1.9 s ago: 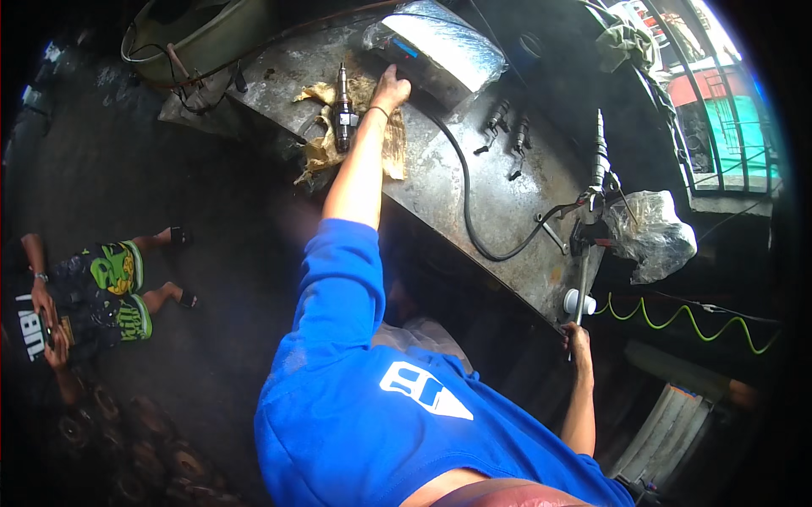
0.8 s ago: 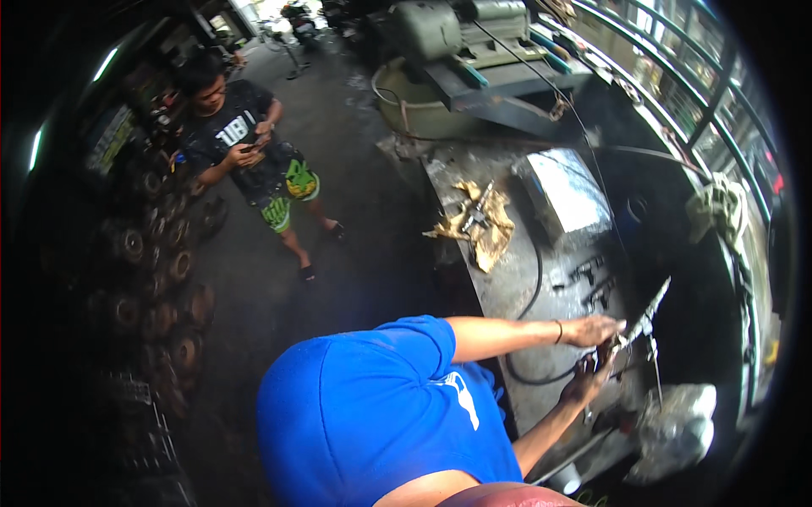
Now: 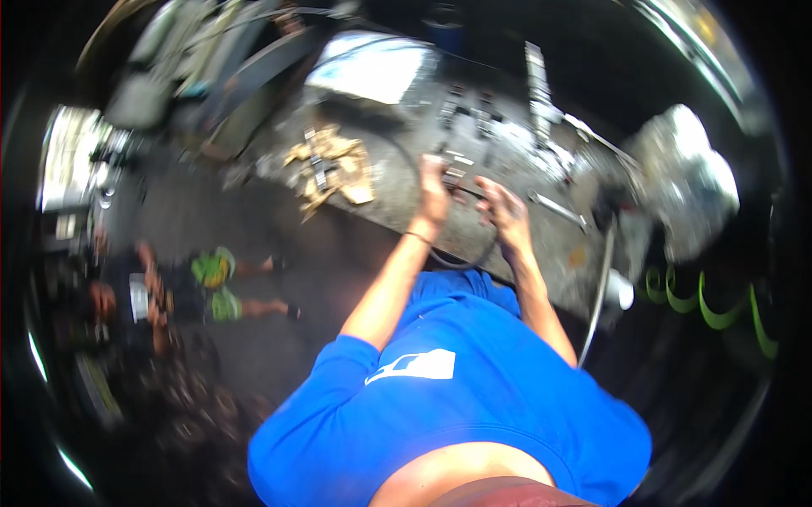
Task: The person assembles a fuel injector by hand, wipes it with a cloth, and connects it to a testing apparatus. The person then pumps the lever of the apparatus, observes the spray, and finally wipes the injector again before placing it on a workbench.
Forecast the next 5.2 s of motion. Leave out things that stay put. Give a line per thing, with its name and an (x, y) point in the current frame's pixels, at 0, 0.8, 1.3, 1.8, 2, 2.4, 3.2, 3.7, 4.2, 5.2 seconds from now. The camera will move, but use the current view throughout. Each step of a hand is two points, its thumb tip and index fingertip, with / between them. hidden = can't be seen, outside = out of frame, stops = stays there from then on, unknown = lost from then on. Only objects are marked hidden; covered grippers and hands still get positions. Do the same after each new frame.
steel fuel injector with short wire: (539, 95) (539, 95) (548, 103) (546, 102) (550, 103) (546, 102) (537, 107) (539, 104) (541, 113) (556, 102)
dark open-end wrench: (574, 155) (587, 158) (580, 178) (571, 166) (573, 166) (568, 171) (565, 151) (564, 146) (600, 168) (592, 193)
black cable with alligator clips: (444, 257) (500, 249) stops
left hand: (475, 183)/(483, 169) (431, 106)/(421, 108) (552, 78)/(538, 89) (551, 77)/(535, 85) (554, 80)/(539, 87) (552, 78)/(541, 91) (546, 90)/(542, 101) (551, 89)/(547, 100) (544, 90)/(544, 97) (551, 113)/(554, 107)
right hand: (493, 186)/(484, 182) (572, 177)/(578, 158) (559, 180)/(573, 167) (553, 173)/(565, 159) (555, 172)/(568, 161) (543, 184)/(543, 198) (558, 152)/(550, 160) (555, 152)/(549, 166) (584, 163)/(569, 173) (584, 117)/(588, 121)

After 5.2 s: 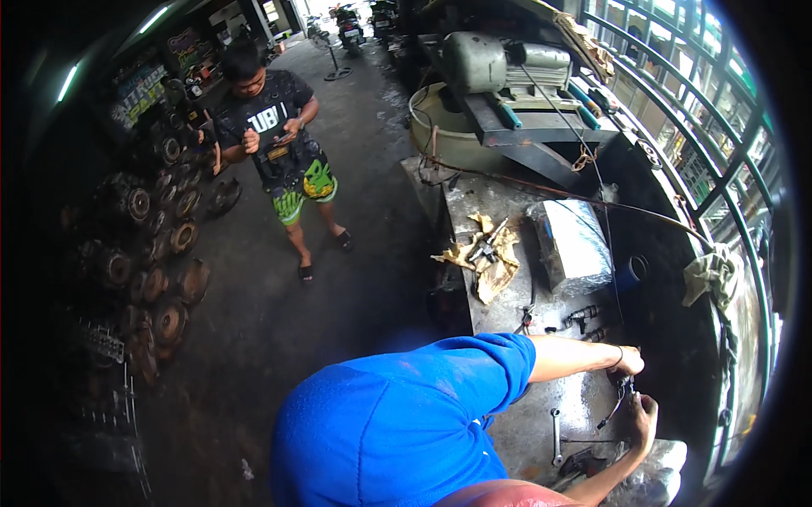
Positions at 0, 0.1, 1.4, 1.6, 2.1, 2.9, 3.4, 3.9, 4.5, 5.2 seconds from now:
steel fuel injector with short wire: (628, 375) (625, 367) (626, 373) (622, 379) (620, 371) (591, 359) (587, 380) (590, 376) (599, 369) (599, 369)
left hand: (618, 379)/(622, 378) (613, 363)/(619, 363) (637, 364)/(626, 370) (643, 367)/(627, 369) (642, 363)/(624, 364) (613, 359)/(600, 350) (607, 370)/(601, 359) (609, 376)/(614, 351) (513, 250)/(495, 244) (495, 247)/(481, 237)
right hand: (635, 396)/(633, 402) (635, 387)/(631, 392) (632, 390)/(633, 391) (637, 397)/(633, 401) (638, 395)/(637, 394) (635, 417)/(648, 413) (574, 442)/(577, 441) (567, 463)/(567, 463) (542, 442)/(542, 444) (462, 383)/(468, 388)

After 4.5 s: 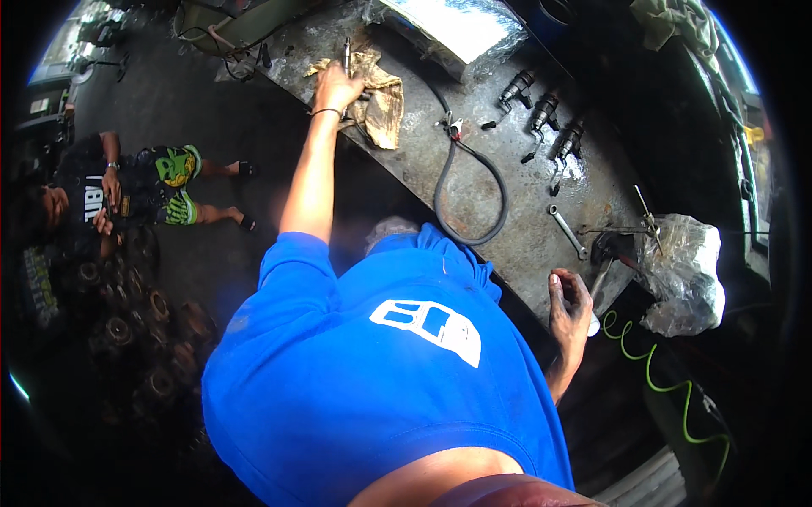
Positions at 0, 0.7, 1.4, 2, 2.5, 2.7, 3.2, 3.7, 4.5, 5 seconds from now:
steel fuel injector with short wire: (345, 71) (347, 73) (309, 97) (294, 99) (319, 114) (323, 95) (336, 81) (315, 110) (621, 130) (612, 149)
stained yellow cloth: (373, 101) (373, 101) (364, 100) (385, 88) (344, 79) (363, 77) (366, 66) (372, 63) (391, 75) (391, 75)
left hand: (377, 71)/(354, 79) (357, 81)/(335, 82) (315, 118)/(298, 102) (298, 116)/(290, 107) (331, 125)/(315, 102) (331, 115)/(318, 96) (333, 89)/(340, 91) (316, 81)/(335, 83) (628, 123)/(622, 129) (617, 126)/(619, 139)
right hand: (554, 279)/(556, 276) (428, 272)/(438, 267) (395, 110)/(419, 109) (415, 67)/(414, 60) (350, 76)/(363, 71) (369, 71)/(381, 66) (374, 74)/(359, 48) (382, 86)/(403, 69) (639, 222)/(650, 206) (636, 208)/(647, 198)

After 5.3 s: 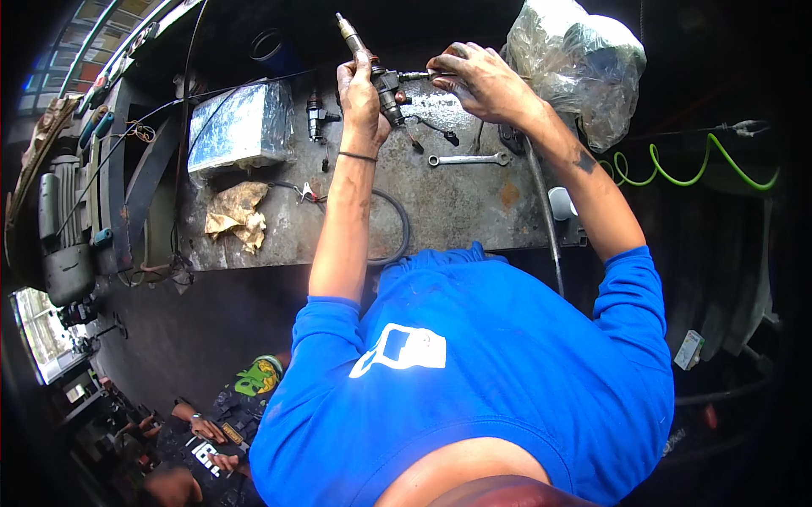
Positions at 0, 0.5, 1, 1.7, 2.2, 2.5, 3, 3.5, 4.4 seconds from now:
left hand: (358, 54)/(370, 59) (358, 52)/(369, 59) (361, 54)/(371, 61) (362, 53)/(371, 60) (363, 54)/(372, 59) (362, 54)/(372, 59) (361, 55)/(372, 60) (363, 53)/(375, 60) (377, 48)/(382, 58)
right hand: (440, 85)/(435, 67) (429, 79)/(419, 54) (431, 83)/(415, 61) (435, 78)/(422, 59) (432, 76)/(424, 50) (430, 74)/(421, 50) (427, 66)/(420, 48) (426, 81)/(425, 67) (428, 83)/(420, 57)

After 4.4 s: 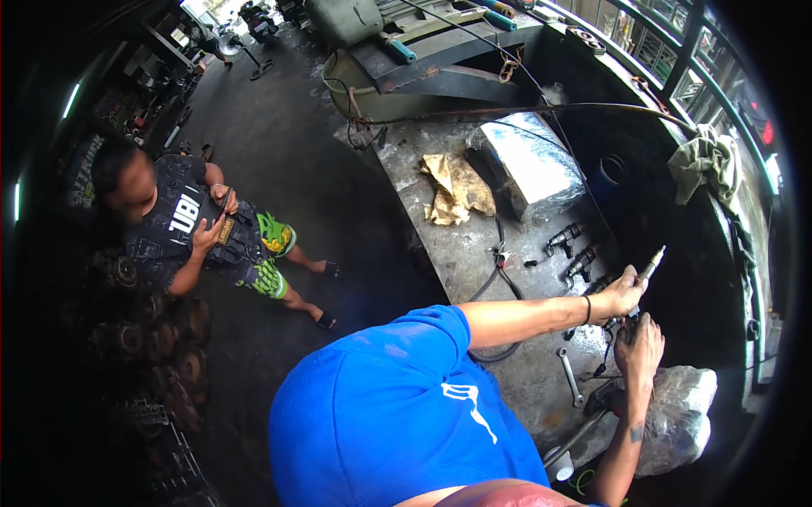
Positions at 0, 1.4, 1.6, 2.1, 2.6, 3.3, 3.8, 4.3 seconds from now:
dark open-end wrench: (603, 376) (613, 339) (607, 332) (596, 349) (596, 356) (600, 358) (619, 340) (616, 332)
right hand: (630, 330)/(646, 316) (606, 334)/(616, 336) (600, 331)/(610, 333) (592, 343)/(595, 345) (593, 347)/(587, 352) (617, 353)/(600, 343) (631, 329)/(622, 316) (628, 322)/(612, 313)

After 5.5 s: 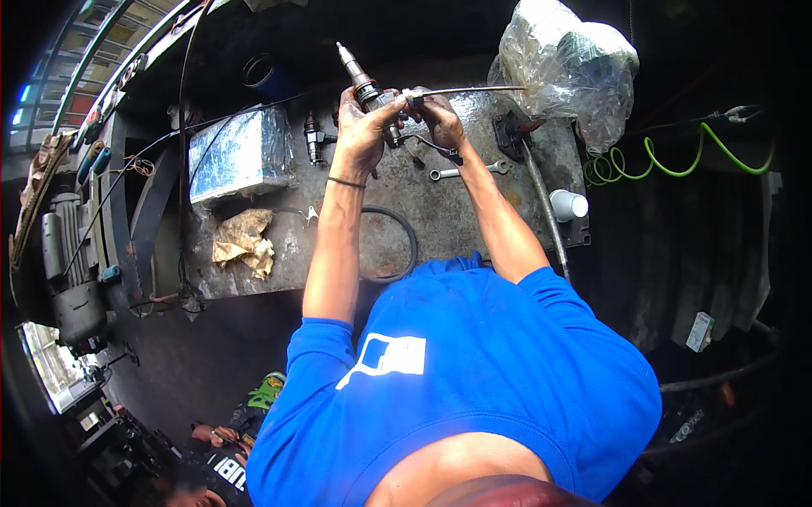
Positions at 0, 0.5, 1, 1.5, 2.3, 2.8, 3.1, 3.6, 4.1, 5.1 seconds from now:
dark open-end wrench: (429, 114) (424, 112) (432, 114) (431, 112) (429, 117) (429, 119) (427, 120) (434, 129) (464, 134) (451, 160)
black cable with alligator clips: (414, 241) (414, 241) (414, 241) (414, 241) (414, 241) (414, 241) (414, 241) (414, 241) (414, 241) (382, 280)
left hand: (400, 100)/(375, 84) (406, 101)/(374, 86) (407, 98)/(377, 86) (407, 97)/(376, 87) (393, 76)/(377, 85) (389, 73)/(375, 84) (388, 77)/(375, 84) (390, 77)/(383, 89) (382, 67)/(375, 84) (314, 228)/(312, 227)
right hand: (418, 109)/(404, 105) (421, 102)/(407, 99) (427, 103)/(413, 96) (432, 96)/(415, 106) (426, 98)/(413, 111) (428, 95)/(412, 109) (426, 94)/(414, 111) (423, 95)/(418, 108) (508, 76)/(476, 91) (313, 237)/(327, 211)

